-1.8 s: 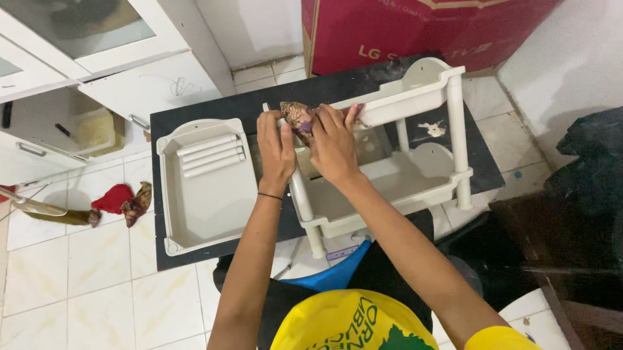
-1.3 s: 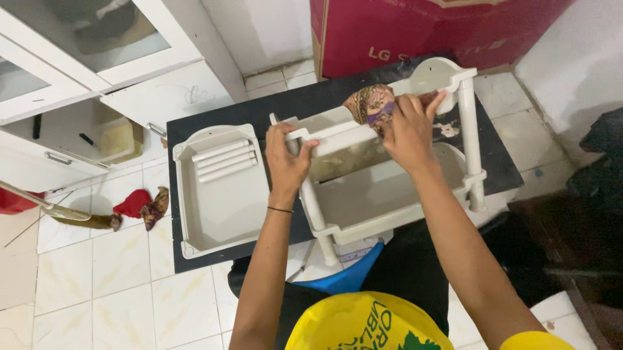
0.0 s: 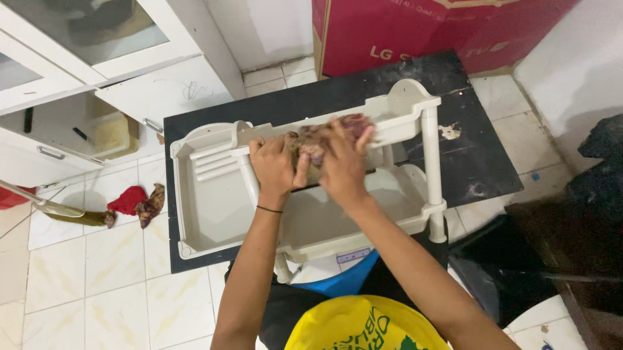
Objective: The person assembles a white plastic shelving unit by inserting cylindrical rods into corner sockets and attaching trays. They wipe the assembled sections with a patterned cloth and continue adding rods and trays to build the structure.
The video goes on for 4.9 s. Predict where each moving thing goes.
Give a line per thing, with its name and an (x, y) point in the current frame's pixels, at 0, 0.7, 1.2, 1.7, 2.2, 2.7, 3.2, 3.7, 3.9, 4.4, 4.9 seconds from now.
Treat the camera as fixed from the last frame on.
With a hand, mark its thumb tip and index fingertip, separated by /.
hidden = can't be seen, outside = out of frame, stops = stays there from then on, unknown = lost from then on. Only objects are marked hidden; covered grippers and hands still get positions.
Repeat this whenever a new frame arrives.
brown and purple patterned cloth: (329, 138) (373, 125) (380, 126) (320, 141) (330, 137) (364, 126) (379, 122) (327, 139) (380, 124) (352, 149) (323, 153)
right hand: (327, 163)/(321, 144) (368, 148)/(368, 124) (378, 142)/(377, 119) (318, 163)/(311, 141) (322, 155)/(321, 133) (345, 145)/(354, 124) (367, 139)/(376, 114) (325, 169)/(325, 159) (361, 140)/(370, 121) (358, 170)/(352, 144) (313, 178)/(302, 154)

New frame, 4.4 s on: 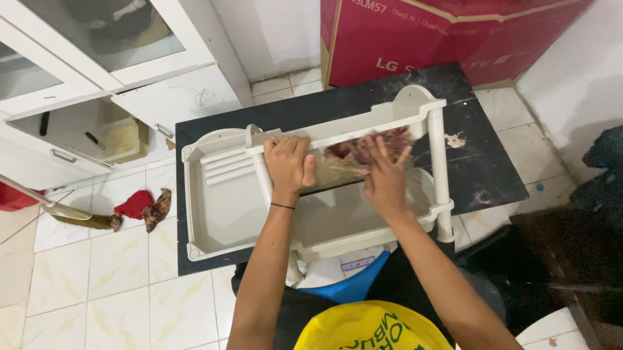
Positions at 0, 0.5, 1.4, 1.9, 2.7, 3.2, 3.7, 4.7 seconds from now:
white plastic two-tier shelving unit: (350, 178) (352, 180) (349, 181) (351, 179) (350, 177) (349, 177) (350, 175) (356, 167)
brown and purple patterned cloth: (366, 153) (339, 155) (334, 157) (395, 145) (384, 144) (350, 153) (407, 134) (425, 143)
left hand: (315, 154)/(309, 144) (321, 159)/(311, 142) (321, 158)/(310, 142) (322, 158)/(310, 142) (320, 156)/(308, 140) (320, 157)/(309, 141) (320, 157)/(309, 141) (385, 136)/(363, 119)
right hand: (372, 173)/(367, 148) (327, 179)/(318, 156) (323, 186)/(314, 155) (387, 165)/(385, 137) (372, 163)/(369, 137) (350, 172)/(343, 149) (408, 155)/(396, 145) (429, 154)/(430, 132)

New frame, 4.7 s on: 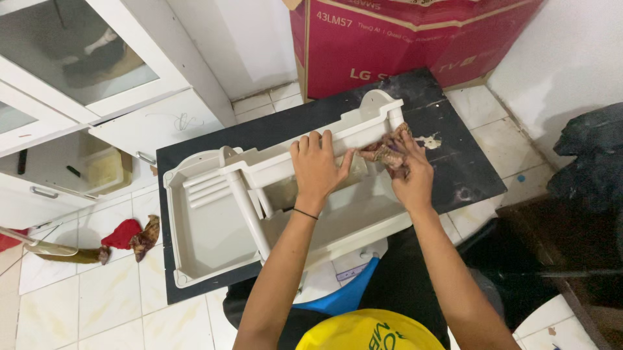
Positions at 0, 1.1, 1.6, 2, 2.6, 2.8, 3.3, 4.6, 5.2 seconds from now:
brown and purple patterned cloth: (391, 153) (393, 151) (386, 139) (396, 163) (394, 166) (391, 138) (404, 188) (391, 217) (373, 220)
left hand: (350, 150)/(327, 136) (349, 157)/(326, 137) (348, 156)/(326, 137) (349, 153)/(325, 135) (348, 153)/(325, 135) (350, 155)/(327, 136) (351, 156)/(327, 138) (353, 157)/(329, 137) (259, 236)/(243, 220)
right hand: (397, 163)/(394, 142) (402, 164)/(400, 145) (398, 151)/(398, 120) (399, 168)/(403, 149) (393, 178)/(404, 150) (386, 148)/(399, 140) (402, 189)/(410, 186) (390, 241)/(390, 217) (377, 235)/(372, 218)

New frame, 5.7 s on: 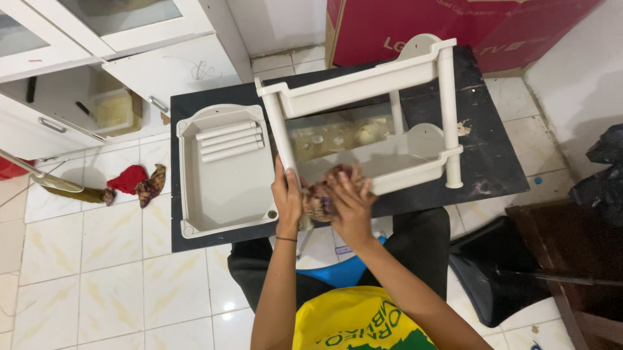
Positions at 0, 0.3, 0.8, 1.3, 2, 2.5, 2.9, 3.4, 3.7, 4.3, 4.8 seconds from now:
white plastic two-tier shelving unit: (364, 126) (364, 120) (365, 114) (364, 112) (364, 111) (365, 108) (363, 112) (369, 111) (364, 111) stops
brown and purple patterned cloth: (331, 194) (351, 191) (331, 196) (350, 189) (326, 192) (393, 162) (363, 173) (373, 172) (417, 159) (401, 155) (385, 178)
left hand: (289, 168)/(284, 150) (289, 161)/(282, 143) (291, 152)/(285, 136) (292, 146)/(284, 129) (291, 144)/(285, 129) (292, 144)/(284, 128) (296, 148)/(281, 129) (333, 158)/(332, 155) (352, 158)/(342, 165) (372, 160)/(358, 166) (368, 160)/(356, 168)
right hand: (336, 205)/(326, 186) (356, 208)/(348, 190) (344, 207)/(335, 186) (343, 207)/(355, 180) (331, 205)/(329, 186) (387, 177)/(386, 159) (360, 191)/(356, 171) (367, 192)/(362, 169) (412, 171)/(412, 152) (395, 177)/(394, 158) (376, 195)/(378, 171)

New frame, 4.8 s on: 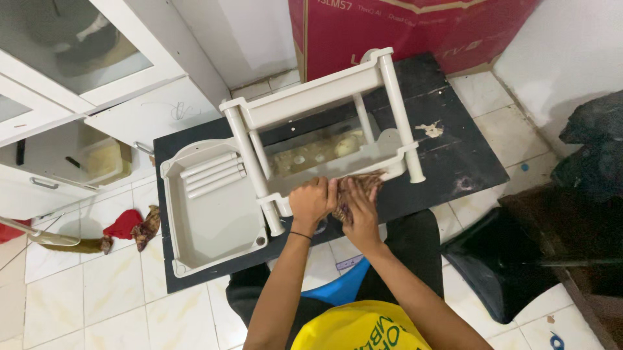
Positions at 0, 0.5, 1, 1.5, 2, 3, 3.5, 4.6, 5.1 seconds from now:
white plastic two-tier shelving unit: (319, 134) (317, 129) (313, 128) (310, 129) (325, 170) (329, 160) (331, 162) (331, 156) (333, 155)
brown and purple patterned cloth: (354, 194) (376, 176) (387, 172) (417, 157) (423, 161) (401, 187) (345, 220) (210, 247) (210, 247)
left hand: (333, 180)/(324, 189) (325, 169)/(317, 182) (323, 172)/(316, 184) (323, 175)/(315, 187) (351, 241)/(334, 241) (334, 228)/(329, 221) (337, 233)/(332, 222) (290, 218)/(283, 216) (296, 223)/(285, 212)
right hand: (348, 213)/(346, 189) (374, 197)/(374, 171) (385, 194)/(382, 169) (404, 165)/(406, 158) (427, 155)/(422, 150) (429, 155)/(423, 147) (370, 199)/(367, 198) (257, 232)/(267, 209) (260, 231)/(264, 210)

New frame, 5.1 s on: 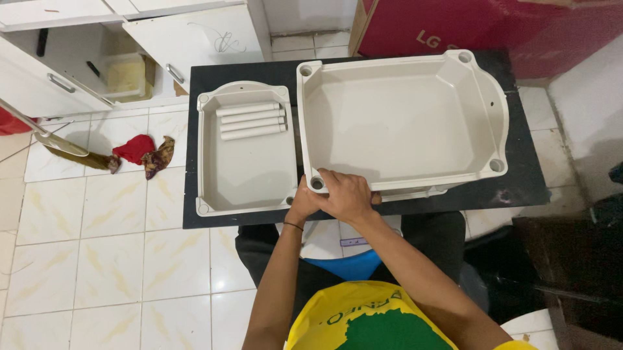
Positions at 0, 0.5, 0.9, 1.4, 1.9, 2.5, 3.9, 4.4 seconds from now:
white plastic two-tier shelving unit: (397, 131) (409, 133) (409, 122) (409, 123) (410, 126) (411, 123) (417, 139) (415, 138)
left hand: (329, 192)/(320, 178) (339, 177)/(336, 183) (342, 148)/(338, 154) (338, 141)/(339, 147) (341, 151)/(338, 154) (338, 135)/(336, 141) (345, 159)/(335, 165) (338, 153)/(335, 158)
right hand: (310, 191)/(318, 171) (312, 177)/(334, 159) (323, 126)/(349, 138) (313, 128)/(343, 132) (314, 120)/(344, 128) (310, 119)/(344, 131) (333, 103)/(350, 129) (334, 97)/(351, 126)

